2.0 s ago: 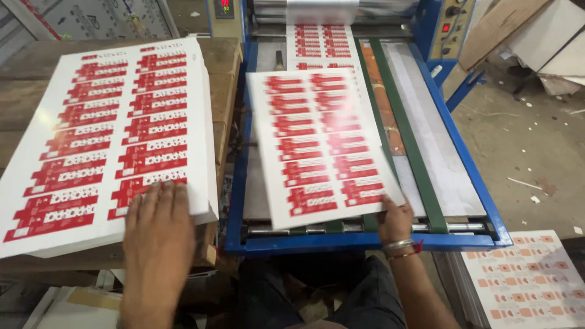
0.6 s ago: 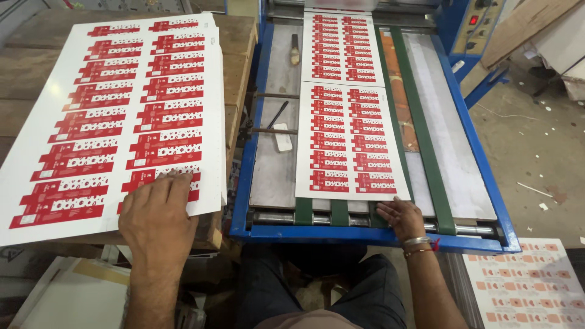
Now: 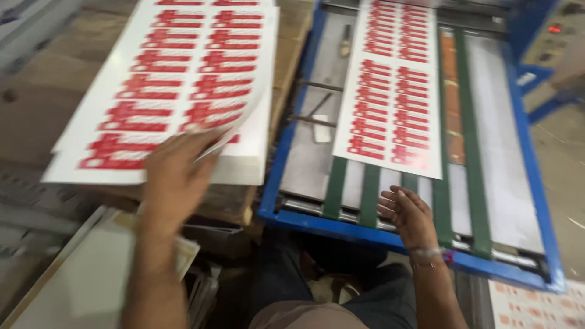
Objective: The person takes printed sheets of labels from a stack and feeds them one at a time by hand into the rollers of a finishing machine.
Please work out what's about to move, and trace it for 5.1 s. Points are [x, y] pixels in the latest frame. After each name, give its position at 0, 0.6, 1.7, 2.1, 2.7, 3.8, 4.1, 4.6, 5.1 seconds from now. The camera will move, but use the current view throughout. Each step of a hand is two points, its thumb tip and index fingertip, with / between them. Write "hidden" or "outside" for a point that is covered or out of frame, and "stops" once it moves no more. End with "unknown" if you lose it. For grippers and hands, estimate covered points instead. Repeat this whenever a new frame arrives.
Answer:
white sheet with red labels: [178, 87] [342, 119] [398, 141] [398, 41] stops
white sheet with red labels: hidden [166, 67] [177, 94] [171, 94] [271, 101] [401, 163] [397, 149] [386, 23] [386, 23]
white sheet with red labels: hidden hidden hidden hidden [161, 75] [183, 83] [182, 87] [170, 81] [170, 90]
left hand: [221, 162]/[227, 135] [253, 168]/[232, 133] [220, 177]/[223, 160] [219, 188]/[219, 161] [334, 233]/[323, 187] [211, 171]/[218, 154] [210, 168]/[217, 153] [210, 170]/[216, 153] [219, 165]/[222, 143]
right hand: [401, 193]/[391, 188] [416, 192]/[418, 186] [421, 216]/[416, 214] [425, 211]/[419, 209] [361, 190]/[349, 178] [431, 254]/[428, 250] [430, 225]/[427, 224] [431, 208]/[458, 209] [362, 215]/[349, 200]

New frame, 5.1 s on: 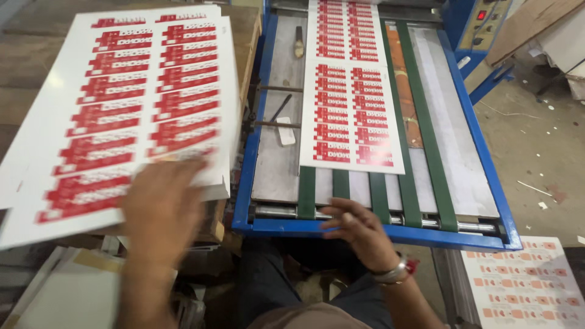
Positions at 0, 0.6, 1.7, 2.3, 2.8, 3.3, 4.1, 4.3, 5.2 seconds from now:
white sheet with red labels: [137, 114] [323, 136] [364, 151] [355, 55] stops
white sheet with red labels: hidden [128, 89] [147, 105] [144, 102] [233, 135] [365, 150] [357, 160] [356, 147] [382, 31]
white sheet with red labels: hidden hidden hidden hidden [104, 99] [104, 99] [143, 106] [144, 106] [122, 115]
left hand: [199, 185]/[200, 162] [217, 195]/[196, 162] [185, 193]/[192, 175] [181, 191]/[185, 165] [304, 247]/[290, 205] [193, 181]/[198, 159] [192, 192]/[193, 171] [198, 186]/[192, 171] [211, 191]/[208, 164]
right hand: [348, 215]/[333, 201] [395, 194]/[399, 190] [400, 208]/[398, 204] [385, 214]/[377, 210] [341, 201]/[329, 185] [420, 205]/[423, 199] [404, 225]/[400, 223] [399, 208]/[395, 205] [333, 207]/[316, 200]

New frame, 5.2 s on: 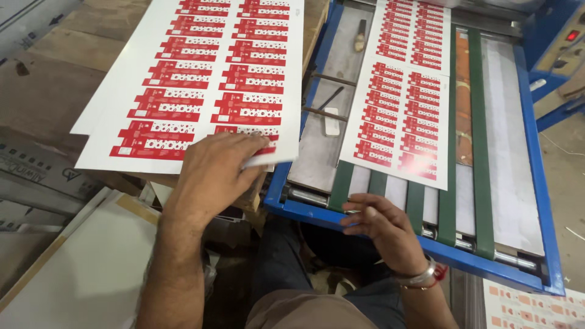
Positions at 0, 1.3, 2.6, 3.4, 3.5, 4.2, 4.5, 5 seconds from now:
white sheet with red labels: [208, 78] [423, 165] [483, 51] stops
white sheet with red labels: hidden [220, 63] [215, 72] [381, 124] [425, 144] [459, 162] [445, 144] [453, 51]
white sheet with red labels: hidden hidden hidden [219, 61] [219, 61] [231, 69] [226, 74] [224, 76]
left hand: [262, 167]/[265, 141] [267, 155]/[262, 135] [259, 156]/[255, 134] [300, 209]/[292, 170] [260, 171]/[245, 136] [234, 168]/[242, 139] [228, 171]/[236, 145] [228, 174]/[235, 144]
right hand: [373, 210]/[356, 199] [440, 260]/[443, 253] [436, 218]/[430, 215] [404, 201]/[405, 190] [430, 210]/[436, 201] [436, 247]/[433, 242] [436, 219]/[433, 213] [434, 203]/[425, 203]

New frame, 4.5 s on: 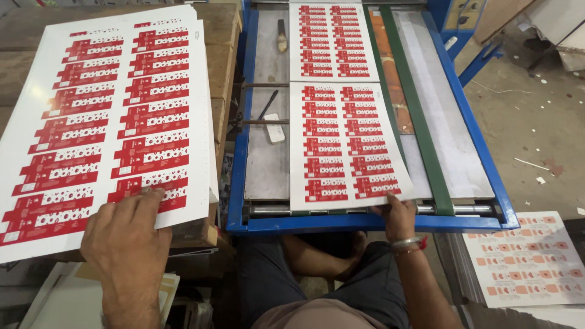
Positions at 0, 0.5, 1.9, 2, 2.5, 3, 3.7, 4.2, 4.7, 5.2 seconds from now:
white sheet with red labels: [345, 142] [325, 52] [325, 52] [325, 52] [325, 52] [325, 52] [325, 52] [325, 52] hidden hidden
white sheet with red labels: [112, 128] [108, 133] [346, 164] [343, 168] [343, 145] [317, 54] stops
white sheet with red labels: hidden hidden [102, 116] [107, 116] [109, 131] [101, 129] [205, 141] [340, 148] [345, 167] [341, 141]
white sheet with red labels: hidden hidden hidden hidden hidden hidden [85, 116] [104, 122] [116, 126] [111, 130]
left hand: [160, 221]/[157, 193] [159, 225]/[155, 193] [164, 215]/[166, 184] [164, 218]/[165, 187] [161, 217]/[166, 190] [164, 224]/[163, 190] [261, 233]/[250, 204] [175, 207]/[177, 185] [173, 212]/[169, 185] [174, 213]/[169, 188]
right hand: [390, 194]/[386, 189] [384, 179]/[377, 181] [409, 229]/[408, 221] [407, 238]/[404, 230] [396, 199]/[390, 196] [386, 192]/[380, 190] [350, 190]/[343, 175] [408, 200]/[410, 194] [403, 235]/[400, 231] [393, 194]/[387, 194]

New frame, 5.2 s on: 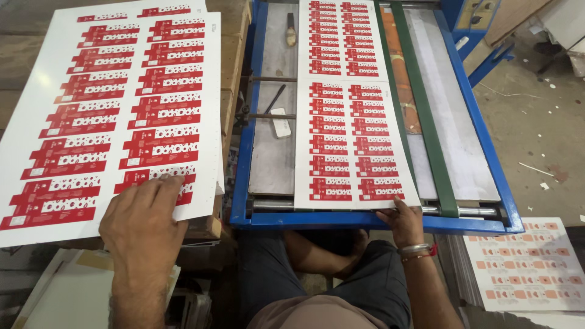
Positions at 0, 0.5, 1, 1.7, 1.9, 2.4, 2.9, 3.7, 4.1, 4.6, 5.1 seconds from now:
white sheet with red labels: [352, 140] [333, 14] [333, 14] [333, 14] [333, 14] [333, 14] [333, 14] [333, 14] [333, 14] [333, 14] hidden
white sheet with red labels: [122, 119] [119, 116] [218, 134] [357, 166] [352, 175] [349, 152] [348, 34] stops
white sheet with red labels: hidden hidden [89, 103] [117, 106] [118, 105] [117, 117] [112, 115] [303, 123] [369, 153] [357, 177] [353, 145]
white sheet with red labels: hidden hidden hidden hidden hidden hidden hidden [105, 91] [120, 103] [123, 104] [125, 107]
left hand: [180, 205]/[177, 179] [162, 218]/[166, 174] [301, 248]/[285, 203] [182, 191]/[181, 171] [172, 196]/[165, 163] [176, 204]/[174, 172] [173, 209]/[172, 173] [256, 224]/[233, 188] [173, 183]/[175, 165] [171, 191]/[173, 170] [169, 192]/[173, 176]
right hand: [396, 196]/[391, 195] [372, 208]/[363, 202] [325, 199]/[314, 182] [415, 232]/[413, 226] [407, 247]/[403, 241] [402, 206]/[399, 201] [401, 199]/[394, 196] [379, 189]/[377, 178] [416, 213]/[418, 206] [403, 247]/[401, 242] [397, 198]/[393, 195]

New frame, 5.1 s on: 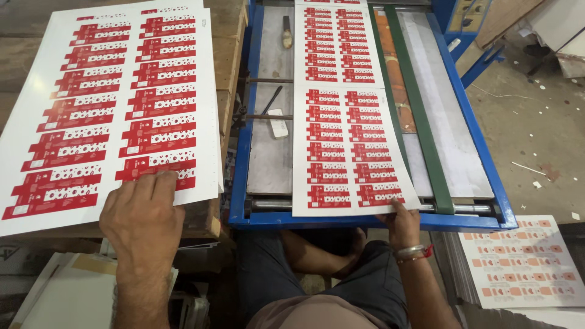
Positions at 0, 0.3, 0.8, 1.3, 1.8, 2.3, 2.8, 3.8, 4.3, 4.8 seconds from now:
white sheet with red labels: [349, 146] [343, 134] [359, 53] [359, 53] [359, 53] [359, 53] [359, 53] [359, 53] [359, 53] hidden
white sheet with red labels: [119, 111] [108, 116] [164, 141] [324, 137] [354, 175] [352, 165] [349, 139] [351, 56] stops
white sheet with red labels: hidden hidden [122, 21] [122, 21] [120, 103] [125, 117] [127, 120] [232, 139] [364, 156] [354, 175]
white sheet with red labels: hidden hidden hidden hidden hidden hidden hidden [113, 94] [113, 94] [141, 109]
left hand: [165, 197]/[169, 181] [165, 209]/[166, 181] [246, 218]/[241, 197] [199, 193]/[185, 165] [179, 190]/[177, 165] [174, 198]/[179, 171] [175, 201]/[181, 173] [305, 250]/[289, 206] [188, 186]/[189, 164] [180, 199]/[187, 169]
right hand: [393, 198]/[389, 195] [392, 196]/[385, 196] [321, 223]/[302, 206] [396, 189]/[395, 180] [408, 239]/[407, 232] [401, 221]/[399, 217] [401, 198]/[392, 200] [330, 202]/[323, 186] [415, 217]/[418, 209] [406, 238]/[405, 232]

